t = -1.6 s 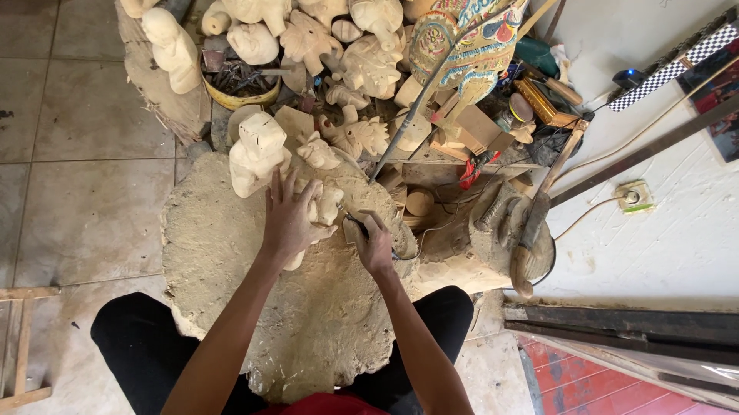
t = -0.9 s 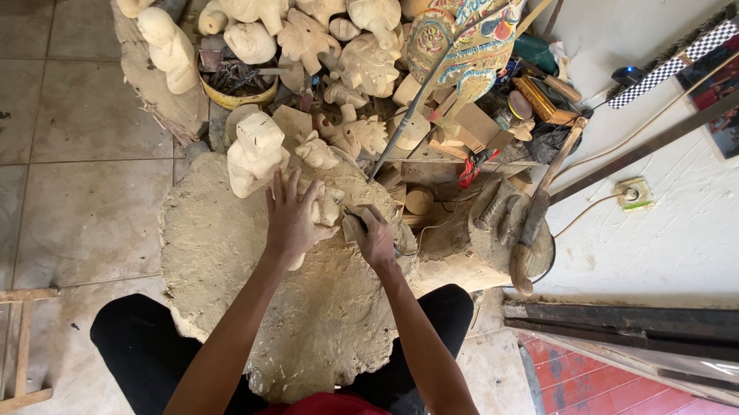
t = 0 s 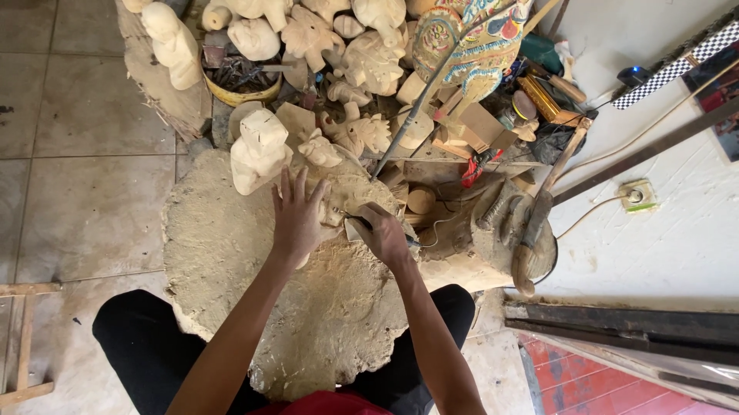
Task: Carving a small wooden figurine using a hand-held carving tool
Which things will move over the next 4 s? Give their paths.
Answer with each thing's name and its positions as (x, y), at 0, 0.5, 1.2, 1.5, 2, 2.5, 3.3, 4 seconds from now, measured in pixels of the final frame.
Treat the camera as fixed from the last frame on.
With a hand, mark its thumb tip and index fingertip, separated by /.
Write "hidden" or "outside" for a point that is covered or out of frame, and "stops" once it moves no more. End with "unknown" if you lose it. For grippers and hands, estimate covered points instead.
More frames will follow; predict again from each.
dark rotary carving tool: (364, 224) (363, 225) (359, 214) (360, 213) (359, 216) (358, 216) (363, 212) (350, 217)
left hand: (339, 230)/(323, 182) (338, 231)/(324, 182) (339, 231)/(324, 182) (341, 230)/(327, 181) (340, 232)/(325, 182) (343, 232)/(328, 182) (335, 226)/(301, 163) (338, 225)/(296, 167)
right hand: (350, 220)/(353, 219) (348, 226)/(350, 222) (344, 213)/(346, 209) (345, 214)/(346, 209) (346, 219)/(346, 213) (344, 221)/(345, 216) (349, 213)/(351, 204) (343, 220)/(342, 212)

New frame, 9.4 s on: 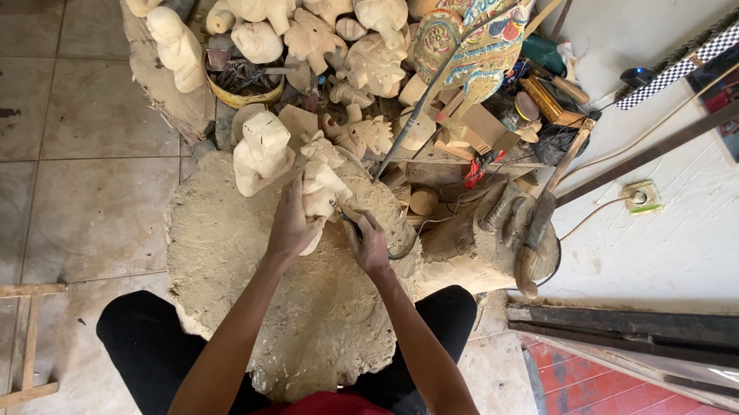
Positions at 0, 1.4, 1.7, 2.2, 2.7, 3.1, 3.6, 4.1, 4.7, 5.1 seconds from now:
dark rotary carving tool: (354, 227) (351, 224) (351, 223) (356, 220) (352, 228) (366, 220) stops
left hand: (322, 221)/(303, 169) (328, 214)/(317, 163) (331, 212)/(321, 163) (332, 213)/(322, 165) (329, 219)/(316, 169) (332, 220)/(311, 166) (339, 213)/(326, 171) stops
right hand: (345, 220)/(343, 214) (344, 219)/(343, 209) (342, 219)/(342, 212) (348, 214)/(346, 204) (343, 222)/(341, 212) (359, 216)/(359, 206) (360, 209)/(359, 200) (356, 207)/(353, 200) stops

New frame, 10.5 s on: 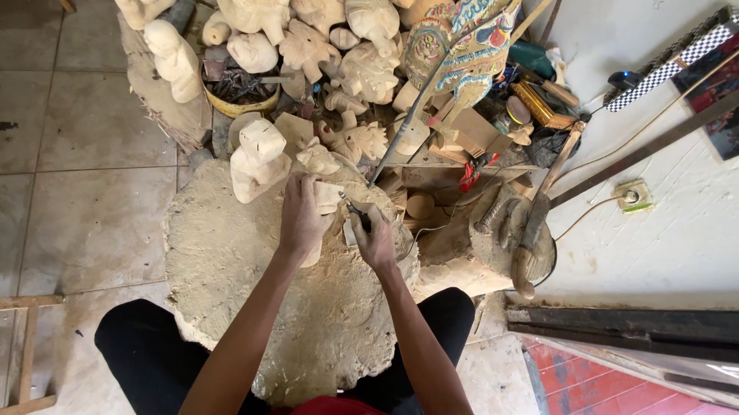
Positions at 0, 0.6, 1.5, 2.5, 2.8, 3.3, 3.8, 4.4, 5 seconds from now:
left hand: (329, 214)/(317, 179) (331, 213)/(319, 179) (333, 220)/(323, 178) stops
right hand: (352, 217)/(353, 215) (351, 216)/(349, 211) (356, 213)/(355, 211) (353, 206)/(353, 198) (351, 207)/(350, 199) (352, 204)/(352, 195) (351, 206)/(351, 200) (350, 216)/(347, 208) (347, 210)/(346, 201)

